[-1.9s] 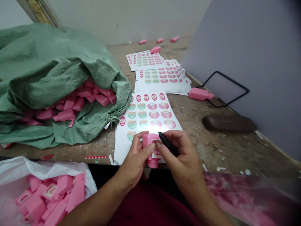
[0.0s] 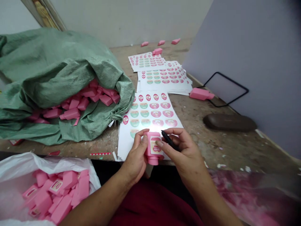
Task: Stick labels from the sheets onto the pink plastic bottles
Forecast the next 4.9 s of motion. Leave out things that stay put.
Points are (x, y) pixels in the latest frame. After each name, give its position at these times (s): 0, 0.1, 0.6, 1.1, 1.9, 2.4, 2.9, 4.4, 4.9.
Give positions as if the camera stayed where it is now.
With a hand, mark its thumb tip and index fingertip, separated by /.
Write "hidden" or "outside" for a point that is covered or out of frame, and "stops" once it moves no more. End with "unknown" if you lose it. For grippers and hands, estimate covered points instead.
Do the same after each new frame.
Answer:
pink plastic bottle: (154, 148) (154, 147) (151, 146) (152, 150) (156, 154) (156, 151) (156, 152) (66, 178) hidden
black tweezers: (170, 141) (170, 141) (167, 144) (178, 142) (171, 151) (176, 147) (176, 148) hidden hidden
cream and pink label: (156, 146) (156, 146) (153, 145) (153, 148) (157, 152) (159, 151) (158, 152) hidden hidden
left hand: (147, 133)/(149, 131) (147, 133)/(149, 131) (153, 139)/(147, 130) (155, 142)/(149, 132) (165, 154)/(155, 136) (166, 154)/(155, 134) (166, 155)/(156, 136) (76, 176)/(81, 158) (77, 115)/(74, 111)
right hand: (157, 141)/(164, 134) (157, 141)/(164, 134) (158, 141)/(161, 133) (165, 141)/(167, 141) (164, 149)/(162, 149) (162, 146)/(165, 151) (163, 146)/(163, 150) unknown

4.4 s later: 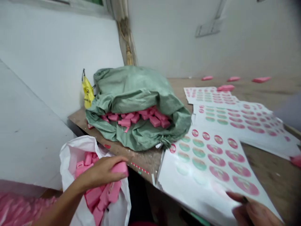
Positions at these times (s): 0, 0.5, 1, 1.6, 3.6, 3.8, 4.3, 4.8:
pink plastic bottle: hidden hidden hidden (164, 156) hidden (151, 157) (187, 164) (185, 164)
black tweezers: hidden hidden hidden (208, 183) (225, 129) (229, 131) (228, 188) (216, 201)
white sheet of oval stickers: (207, 160) (207, 160) (207, 160) (207, 160) (235, 114) (230, 116) (228, 121) (228, 121)
left hand: (128, 174)/(131, 161) (132, 124)/(130, 119) unknown

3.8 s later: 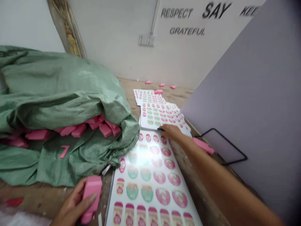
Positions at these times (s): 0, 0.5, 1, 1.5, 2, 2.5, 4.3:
pink plastic bottle: (92, 196) (131, 193) (130, 187) (131, 189) (131, 187) (142, 206) hidden
black tweezers: (161, 129) (163, 200) (157, 215) (156, 213) (156, 215) (157, 202) (139, 202)
white sheet of oval stickers: (161, 117) (159, 124) stops
cream and pink label: hidden (140, 216) (140, 216) (140, 216) (140, 216) (146, 210) hidden
left hand: (97, 189)/(97, 180) (135, 191)/(131, 177) (134, 183)/(132, 173) (135, 184)/(133, 174) (133, 180)/(133, 171) (133, 182)/(143, 179) (70, 135)/(67, 129)
right hand: (158, 130)/(160, 127) (161, 190)/(158, 191) (151, 209)/(150, 210) (149, 209)/(149, 210) (145, 207)/(153, 214) (153, 199)/(160, 208) (134, 209)/(133, 202)

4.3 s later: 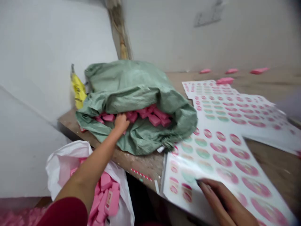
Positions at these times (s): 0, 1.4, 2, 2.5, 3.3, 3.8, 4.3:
pink plastic bottle: hidden (177, 167) (175, 165) (181, 173) (193, 182) (192, 180) (195, 184)
black tweezers: (201, 184) (210, 198) (204, 203) (234, 195) (218, 185) (216, 185) (215, 184)
cream and pink label: hidden (187, 192) (187, 192) (215, 196) (198, 183) stops
left hand: (130, 118)/(127, 114) (184, 166)/(177, 156) (182, 164)/(176, 156) (190, 168)/(180, 157) (185, 163)/(188, 160) (195, 174)/(189, 163) (196, 172)/(191, 165)
right hand: (196, 186)/(191, 183) (201, 191)/(199, 191) (197, 198)/(191, 185) (211, 187)/(217, 190) (201, 178)/(208, 171) (201, 178)/(203, 172) (202, 176)/(200, 165)

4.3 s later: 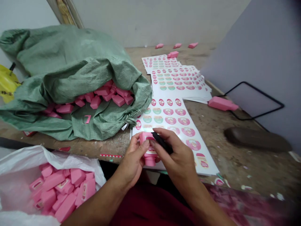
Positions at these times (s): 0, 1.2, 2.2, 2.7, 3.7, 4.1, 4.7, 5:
pink plastic bottle: hidden hidden hidden hidden hidden hidden (126, 135) (134, 136)
black tweezers: (162, 143) (171, 142) (167, 145) (181, 139) (166, 144) (161, 145) (154, 153) (153, 152)
left hand: (150, 138)/(148, 134) (147, 141)/(147, 135) (157, 147)/(146, 133) (154, 144)/(150, 136) (74, 146)/(75, 137) unknown
right hand: (154, 140)/(152, 131) (158, 140)/(162, 133) (158, 141)/(157, 133) (167, 135)/(170, 134) unknown

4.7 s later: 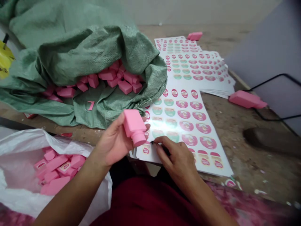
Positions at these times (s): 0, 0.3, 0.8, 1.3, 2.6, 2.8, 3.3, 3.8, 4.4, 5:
pink plastic bottle: (135, 126) (142, 128) (142, 128) (141, 128) (141, 127) (140, 127) (148, 135) (160, 147) (161, 147) (162, 148)
black tweezers: (162, 148) (162, 147) (161, 147) (162, 147) (165, 146) (159, 160) (187, 141) (183, 143) (182, 141) (187, 143)
cream and pink label: (146, 149) (146, 149) (146, 149) (146, 149) (146, 149) (146, 149) (169, 139) (166, 148) (165, 145) (169, 148)
left hand: (129, 113)/(136, 113) (147, 126)/(147, 117) (145, 124)/(147, 116) (145, 124)/(146, 117) (143, 123)/(146, 118) (141, 122)/(146, 118) (154, 130)/(150, 120) (147, 125)/(163, 127) (156, 127)/(163, 130) (158, 129)/(165, 131)
right hand: (158, 144)/(154, 145) (159, 143)/(155, 145) (158, 142)/(155, 145) (157, 143)/(155, 145) (157, 144)/(155, 143) (152, 155)/(148, 145) (169, 140)/(175, 139) (169, 142)/(177, 132) (169, 140)/(175, 131) (173, 143)/(179, 132)

